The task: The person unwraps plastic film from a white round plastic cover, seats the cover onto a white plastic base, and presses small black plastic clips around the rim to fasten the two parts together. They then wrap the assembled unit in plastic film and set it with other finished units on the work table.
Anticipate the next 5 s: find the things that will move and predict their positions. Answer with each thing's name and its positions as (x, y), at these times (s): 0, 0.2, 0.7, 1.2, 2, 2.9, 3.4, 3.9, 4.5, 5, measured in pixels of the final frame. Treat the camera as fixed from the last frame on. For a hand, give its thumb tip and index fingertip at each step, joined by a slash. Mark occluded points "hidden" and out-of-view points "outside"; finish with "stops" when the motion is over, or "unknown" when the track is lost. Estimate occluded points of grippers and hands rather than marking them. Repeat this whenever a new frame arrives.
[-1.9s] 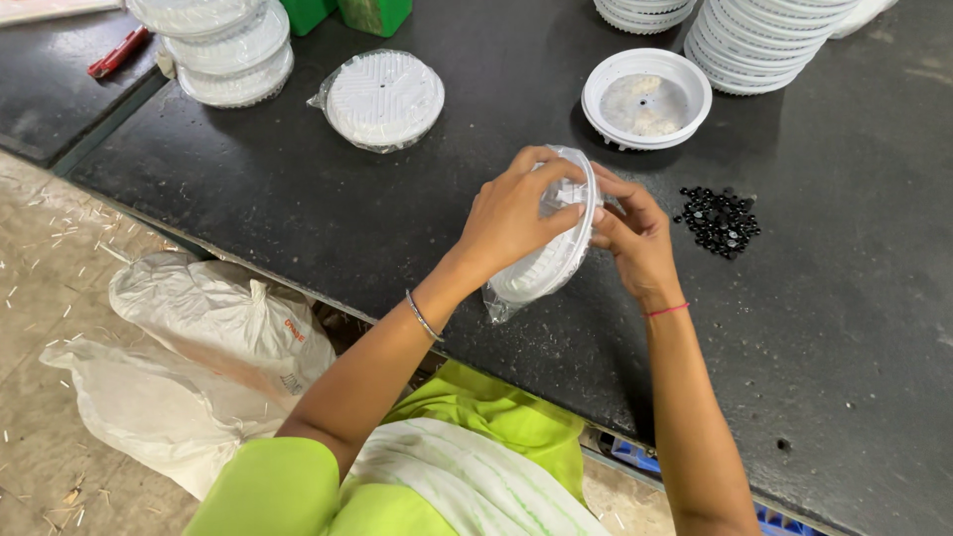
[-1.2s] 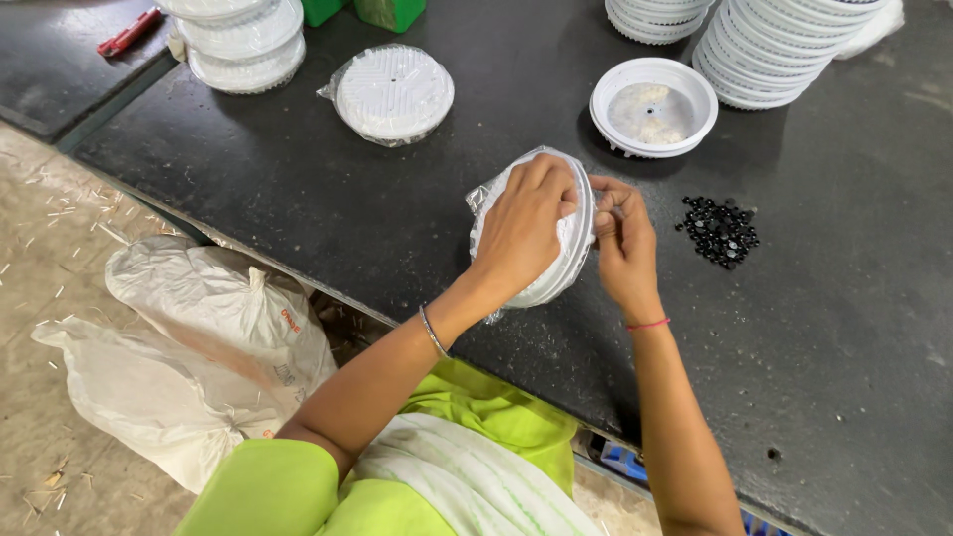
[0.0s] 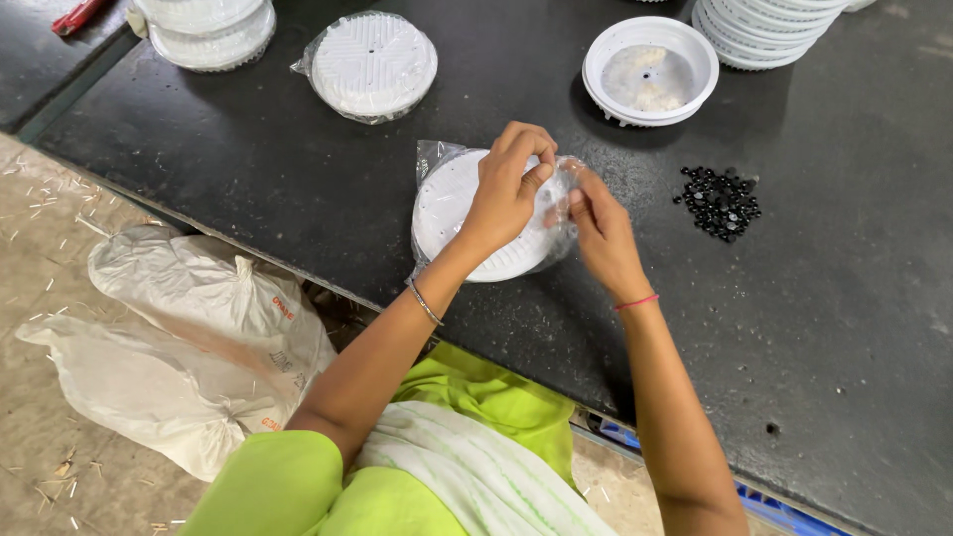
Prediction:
white round ribbed plastic cover: (485, 214) (487, 213) (492, 218) (497, 215) (515, 214) (550, 187) (547, 200) (567, 205) stops
clear plastic film bag: (499, 211) (497, 210) (506, 214) (522, 214) (538, 207) (457, 223) (444, 226) (188, 249) hidden hidden
left hand: (547, 165)/(541, 159) (548, 169)/(543, 161) (563, 190)/(563, 182) (445, 154)/(428, 139) (398, 167)/(396, 179) (461, 215)/(426, 156) (430, 214)/(439, 200) (164, 249)/(160, 242) (173, 366)/(164, 372) (227, 375)/(219, 389)
right hand: (567, 196)/(564, 161) (564, 209)/(559, 172) (584, 213)/(579, 180) (618, 194)/(640, 165) (592, 204)/(589, 212) (630, 191)/(625, 200) (627, 194)/(621, 203) (645, 195)/(640, 204) (651, 203)/(642, 213) (653, 205)/(644, 213)

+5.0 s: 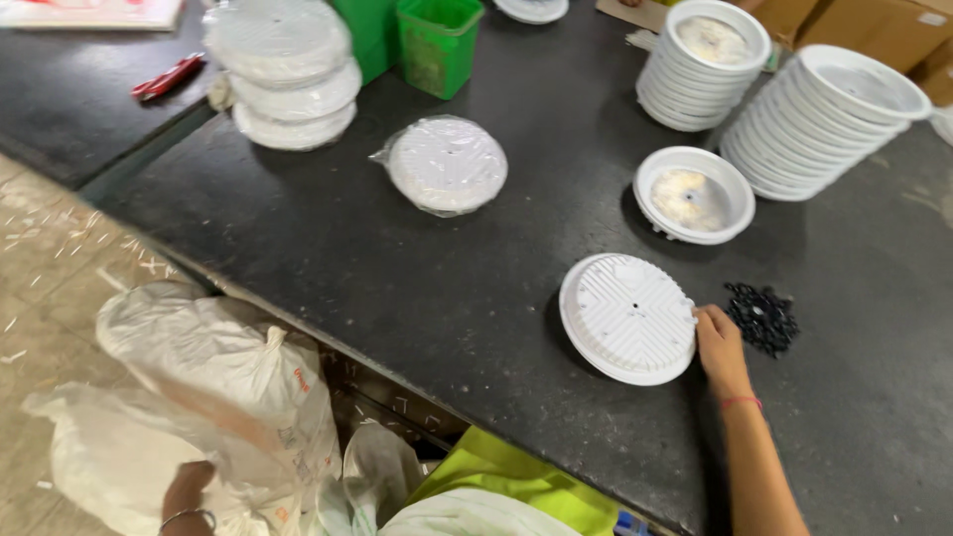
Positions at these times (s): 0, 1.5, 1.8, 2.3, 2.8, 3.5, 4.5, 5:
small black plastic clip: hidden hidden hidden hidden (716, 332) (637, 304) stops
left hand: (236, 456)/(222, 471) (586, 246)/(592, 245) (591, 244)/(598, 246) (594, 245)/(601, 247) stops
right hand: (697, 313)/(687, 319) (726, 317)/(725, 308) (723, 320)/(725, 313) (718, 327)/(722, 318) (724, 339)/(731, 328) (649, 312)/(644, 296) (642, 314)/(636, 298) (657, 317)/(646, 300)

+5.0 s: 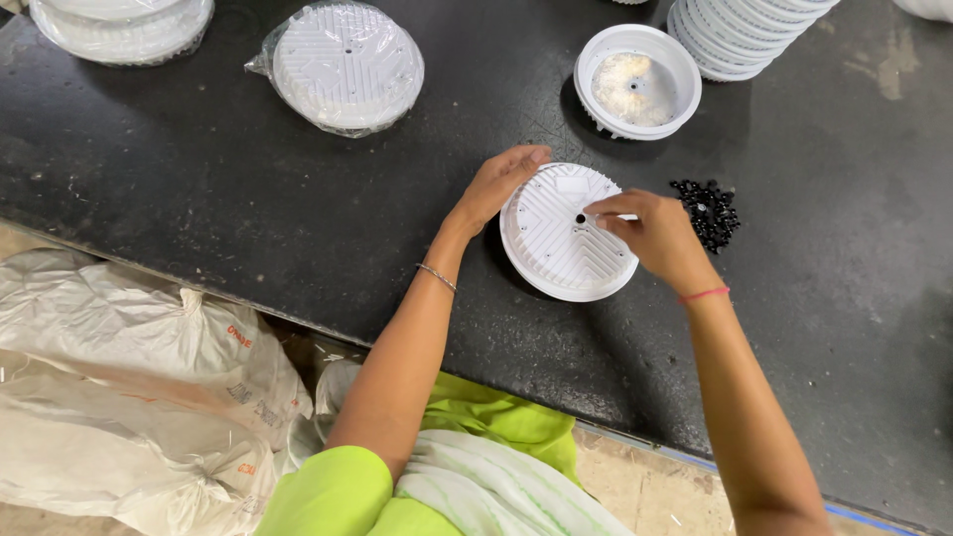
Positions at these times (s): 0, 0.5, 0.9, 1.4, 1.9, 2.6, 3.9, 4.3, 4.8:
white round ribbed plastic cover: (570, 229) (571, 230) (567, 231) (569, 228) (616, 274) (667, 50) (640, 70) stops
small black plastic clip: (581, 219) (579, 218) (578, 217) (577, 217) (623, 263) hidden hidden hidden hidden
left hand: (539, 157)/(547, 153) (541, 160)/(548, 155) (544, 169)/(549, 160) (529, 161)/(532, 157) (524, 149)/(529, 139) (498, 131)/(508, 134) (504, 132)/(514, 137) (502, 137)/(510, 142) (503, 145)/(508, 150)
right hand: (604, 226)/(591, 209) (621, 240)/(582, 224) (617, 241)/(580, 224) (613, 249)/(612, 214) (681, 309)/(660, 294) (647, 105)/(648, 87) (634, 141)/(633, 123) (641, 243)/(627, 213) (623, 271)/(615, 245)

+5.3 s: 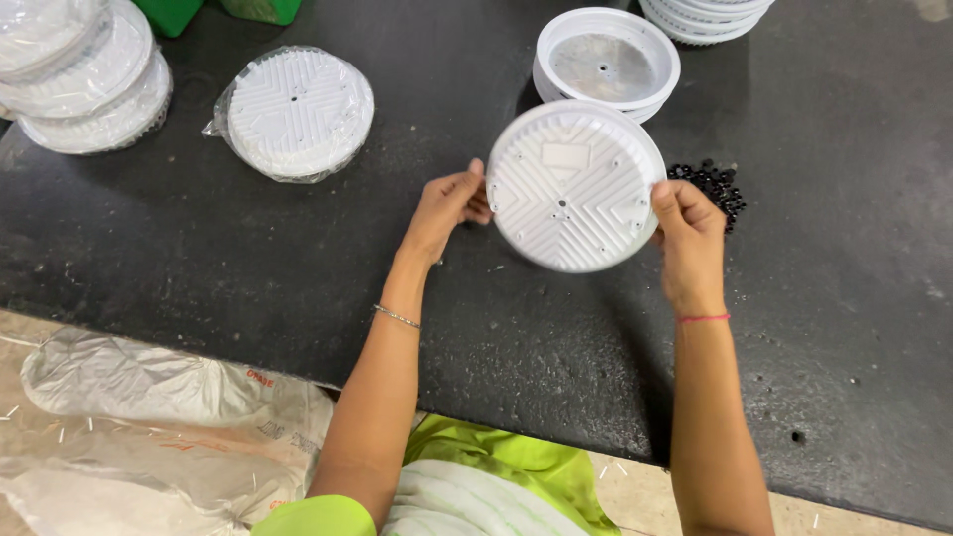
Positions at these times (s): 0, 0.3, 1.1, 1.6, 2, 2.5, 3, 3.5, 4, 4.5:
white round ribbed plastic cover: (575, 186) (564, 229) (543, 238) stops
small black plastic clip: hidden hidden hidden (660, 219) (663, 231) (662, 229) (577, 216) (553, 226) stops
left hand: (474, 165)/(491, 193) (493, 190)/(498, 194) (479, 181)/(486, 186) (480, 180)/(487, 186) (480, 180)/(487, 185) (480, 180)/(486, 184) (484, 180)/(487, 183) stops
right hand: (657, 190)/(642, 195) (644, 199)/(629, 194) (687, 214)/(691, 206) (673, 217)/(675, 205) (671, 235)/(673, 221) (668, 238)/(672, 220) (586, 226)/(582, 204) (562, 235)/(551, 217) (572, 230)/(561, 215) (589, 242)/(558, 233)

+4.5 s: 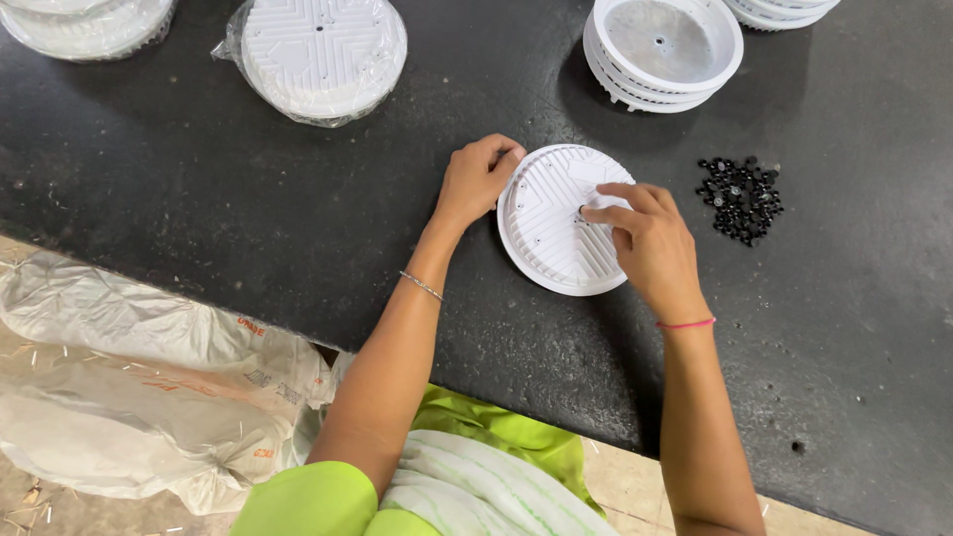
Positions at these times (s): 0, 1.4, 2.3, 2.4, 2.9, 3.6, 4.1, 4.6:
white round ribbed plastic cover: (570, 219) (609, 99) (669, 18) stops
pair of white round plastic covers: (323, 48) (323, 48) (323, 48) (323, 48) (323, 48) (321, 46) (443, 145) (537, 207)
clear plastic film bag: (317, 51) (317, 51) (317, 51) (317, 51) (317, 51) (315, 48) (439, 139) (533, 203)
small black plastic clip: (582, 211) (580, 121) hidden hidden hidden hidden hidden hidden
left hand: (520, 151)/(519, 155) (459, 95)/(451, 66) (433, 91)/(428, 78) (433, 93)/(423, 79) (405, 108)/(361, 81) outside (421, 127)/(369, 96) (513, 217)/(472, 171)
right hand: (619, 230)/(588, 216) (666, 165)/(668, 143) (665, 80)/(651, 58) (657, 80)/(649, 54) (615, 172)/(615, 157) (644, 166)/(637, 155) (569, 176)/(556, 173) (657, 158)/(606, 163)

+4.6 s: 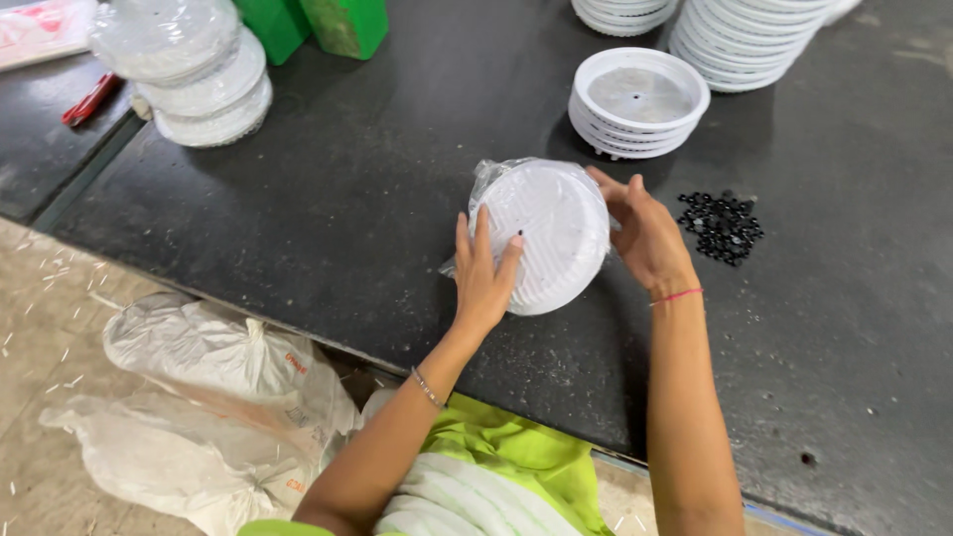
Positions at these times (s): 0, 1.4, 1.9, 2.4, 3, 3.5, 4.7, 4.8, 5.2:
pair of white round plastic covers: (539, 237) (528, 229) (498, 253) (520, 263) (516, 251) (524, 255) (523, 219) stops
clear plastic film bag: (535, 234) (528, 229) (498, 253) (517, 259) (521, 248) (540, 251) (539, 219) stops
left hand: (516, 244)/(484, 210) (515, 198)/(517, 194) (515, 194)/(513, 188) (549, 202)/(544, 203) (560, 192)/(552, 194) (545, 191)/(535, 184) (504, 273)/(500, 234) (513, 278)/(508, 230) (536, 271)/(528, 220)
right hand: (629, 185)/(592, 196) (566, 247)/(566, 195) (531, 232)/(544, 202) (591, 197)/(591, 207) (601, 239)/(591, 209) (614, 254)/(602, 236) (615, 261)/(601, 259) (598, 262)/(597, 251) (630, 278)/(608, 278)

